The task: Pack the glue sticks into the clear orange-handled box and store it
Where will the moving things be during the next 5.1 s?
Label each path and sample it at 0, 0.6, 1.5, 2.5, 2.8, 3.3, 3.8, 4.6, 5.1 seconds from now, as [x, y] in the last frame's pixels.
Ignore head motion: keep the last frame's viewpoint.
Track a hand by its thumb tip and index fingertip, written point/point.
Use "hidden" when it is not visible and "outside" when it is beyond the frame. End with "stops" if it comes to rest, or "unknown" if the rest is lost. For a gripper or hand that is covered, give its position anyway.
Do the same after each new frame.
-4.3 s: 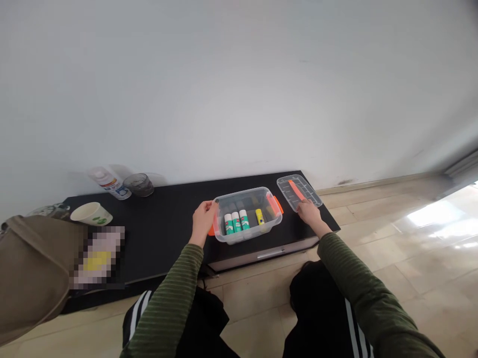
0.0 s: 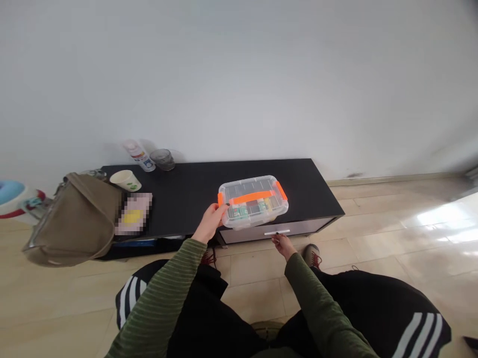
clear plastic box with orange latches: [252, 206] [271, 231] [256, 248] hidden hidden hidden hidden [251, 243] [264, 260]
clear lid with orange handle: [252, 198] [272, 224] [257, 245] hidden hidden hidden hidden [252, 239] [265, 256]
pale drawer with silver handle: [276, 232] [283, 267] [285, 274] [276, 230] [276, 230] [276, 230] [276, 231] [290, 278] [290, 278]
left hand: [229, 206]/[224, 209] [241, 229]/[239, 231] [234, 253]/[234, 252] [254, 287]/[257, 290] [229, 293]/[258, 265] [236, 238]/[230, 218] [170, 279]/[155, 271] [170, 278]/[156, 269] [253, 306]/[256, 306]
right hand: [273, 232]/[279, 235] [278, 268]/[281, 268] [278, 274]/[280, 275] [269, 245]/[270, 243] [325, 283]/[297, 246] [283, 228]/[279, 216] [273, 231]/[278, 233] [275, 237]/[274, 237] [282, 250]/[286, 247]

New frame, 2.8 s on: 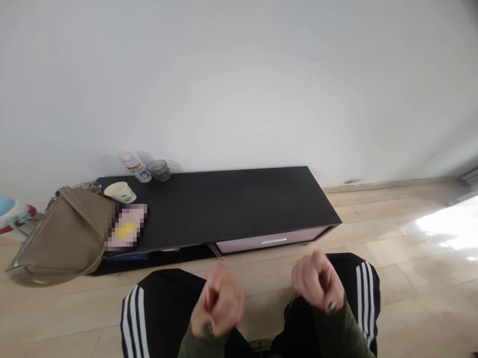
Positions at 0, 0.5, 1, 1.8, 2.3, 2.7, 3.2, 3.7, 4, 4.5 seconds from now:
clear plastic box with orange latches: hidden hidden hidden [248, 254] [261, 272] [302, 255] [261, 213] [256, 203] [254, 203] [252, 200]
clear lid with orange handle: hidden hidden hidden [248, 250] [261, 267] [301, 248] [262, 205] [256, 195] [254, 196] [276, 180]
pale drawer with silver handle: [273, 241] [273, 241] [273, 241] [283, 297] [283, 297] [260, 281] [270, 241] stops
left hand: [219, 315]/[251, 282] [229, 251]/[225, 230] [162, 296]/[146, 288] [161, 295]/[147, 286] [249, 324]/[253, 324] [242, 287]/[248, 286] [233, 205]/[233, 209] [225, 194]/[226, 203] [225, 195]/[225, 203] [220, 196]/[223, 203]
right hand: [320, 301]/[291, 261] [279, 239]/[276, 226] [271, 241]/[276, 242] [272, 248]/[271, 247] [279, 262]/[284, 258] [325, 246]/[327, 238] [286, 201]/[288, 203] [281, 189]/[281, 196] [277, 186]/[278, 179] [301, 174]/[308, 166]

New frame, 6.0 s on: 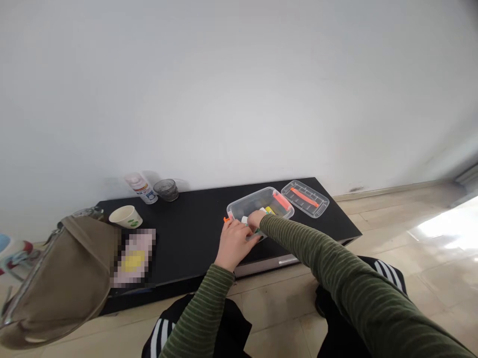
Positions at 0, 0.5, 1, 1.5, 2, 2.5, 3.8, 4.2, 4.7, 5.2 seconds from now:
clear plastic box with orange latches: [259, 209] [248, 207] stops
green glue stick: [253, 226] [258, 229] [303, 223] [288, 216] hidden hidden [298, 214] stops
green glue stick: [256, 220] [256, 217] [306, 216] [292, 213] hidden hidden [300, 209] stops
green glue stick: [272, 218] [272, 218] [272, 218] [272, 218] [259, 213] [252, 215] [312, 202] [298, 209] [296, 213] [305, 213]
yellow glue stick: [270, 211] [270, 211] [270, 211] [270, 211] [259, 209] [250, 208] hidden hidden [299, 205] [307, 202]
white glue cap: [248, 223] [251, 229] hidden hidden hidden hidden [284, 227] [284, 227] [281, 222] [284, 213]
white glue cap: [244, 220] [246, 217] [254, 224] [282, 231] hidden hidden [279, 232] [279, 232] [284, 229] [288, 219]
white glue cap: [254, 208] [254, 208] [254, 208] [254, 208] [254, 207] [246, 215] hidden hidden hidden hidden
yellow glue cap: [268, 209] [268, 209] [268, 209] [268, 209] [257, 208] [247, 207] [275, 230] [273, 229] hidden hidden
left hand: [257, 234]/[250, 240] [247, 220]/[246, 210] [262, 224]/[259, 224] [284, 236]/[278, 230] [286, 241]/[284, 229] [273, 239]/[271, 228] [276, 232]/[270, 234] [273, 232]/[267, 232] [282, 236]/[276, 223] [282, 228]/[275, 215]
right hand: [250, 232]/[249, 225] [260, 230]/[256, 215] [301, 228]/[304, 218] [290, 219]/[295, 214] [253, 205]/[255, 201] [254, 219]/[250, 207] [308, 210]/[307, 201] [294, 214]/[295, 204] [290, 215]/[292, 206] [301, 225]/[304, 209]

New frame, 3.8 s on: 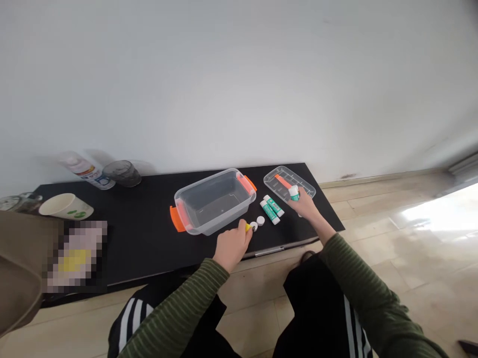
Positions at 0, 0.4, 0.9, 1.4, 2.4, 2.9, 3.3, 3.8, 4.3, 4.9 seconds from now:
green glue stick: [295, 195] [279, 201] [275, 207] [283, 208] stops
white glue cap: [261, 221] [261, 221] [257, 217] [258, 210] stops
white glue cap: [254, 226] [254, 226] [259, 225] [262, 217] stops
yellow glue cap: [247, 227] [248, 222] hidden hidden [251, 213] stops
left hand: [249, 229]/[243, 228] [248, 225]/[243, 225] [258, 229]/[254, 215] [259, 221]/[254, 206] [250, 231]/[249, 243] [255, 224]/[249, 260] [227, 213]/[238, 255] [238, 198]/[246, 233] [249, 203]/[249, 228] [252, 225]/[250, 222]
right hand: [290, 203]/[291, 193] [275, 205]/[278, 194] [271, 207]/[274, 196] [281, 218]/[286, 201] [262, 234]/[268, 241] [254, 248]/[271, 249] [296, 221]/[286, 244] [288, 194]/[280, 220] [284, 194]/[286, 216] [266, 224]/[270, 221]

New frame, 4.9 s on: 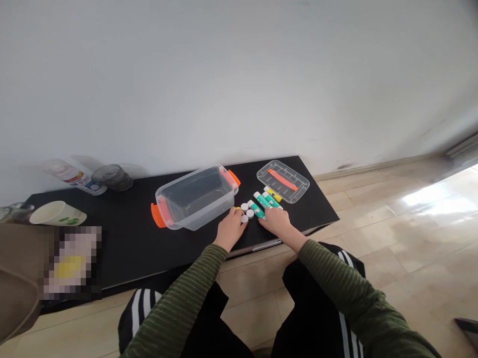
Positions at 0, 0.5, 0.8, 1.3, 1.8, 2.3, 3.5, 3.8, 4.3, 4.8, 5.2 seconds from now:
green glue stick: [256, 210] [263, 213] [259, 217] [257, 217] [256, 220] [254, 227] [254, 215] stops
green glue stick: [263, 201] [263, 201] [263, 201] [263, 201] [263, 201] [263, 201] [260, 203] [259, 203] [256, 215] stops
white glue cap: [250, 214] [250, 214] hidden hidden hidden hidden [247, 219] [245, 219] [237, 205] [241, 209] [240, 209]
white glue cap: [244, 219] [239, 208] [240, 209] [241, 211] [242, 213] [249, 213] [249, 204] stops
left hand: [245, 221]/[243, 218] [239, 208]/[237, 209] [238, 208]/[237, 209] [240, 210]/[238, 210] [243, 213]/[241, 212] [251, 214]/[250, 211] [245, 223]/[249, 218] [245, 223]/[247, 217] [236, 206]/[236, 202] [238, 207]/[239, 200] [239, 208]/[240, 203]
right hand: [259, 219]/[264, 216] [268, 220]/[270, 220] [265, 226]/[267, 224] [265, 223]/[263, 215] [264, 227]/[261, 219] [257, 238]/[262, 238] [263, 210]/[266, 207] [264, 209]/[267, 207] [260, 222]/[259, 213] [260, 221]/[257, 211] [260, 222]/[256, 212]

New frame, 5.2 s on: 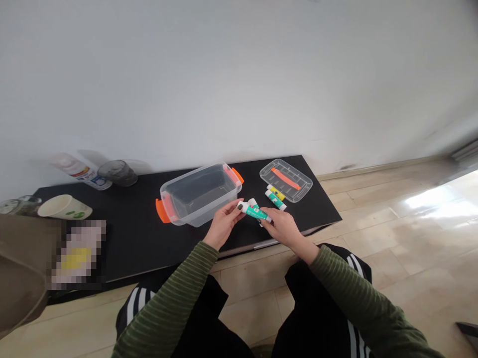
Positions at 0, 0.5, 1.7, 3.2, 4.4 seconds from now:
green glue stick: [276, 200] [276, 200] [273, 199] [258, 213] [265, 209]
white glue cap: hidden hidden [245, 206] [245, 210] [259, 200]
white glue cap: [243, 207] [252, 203] [259, 202] stops
right hand: [263, 220]/[259, 210] [263, 220]/[263, 214] [278, 208]/[281, 203] [267, 220]/[262, 211] [276, 201]/[276, 196]

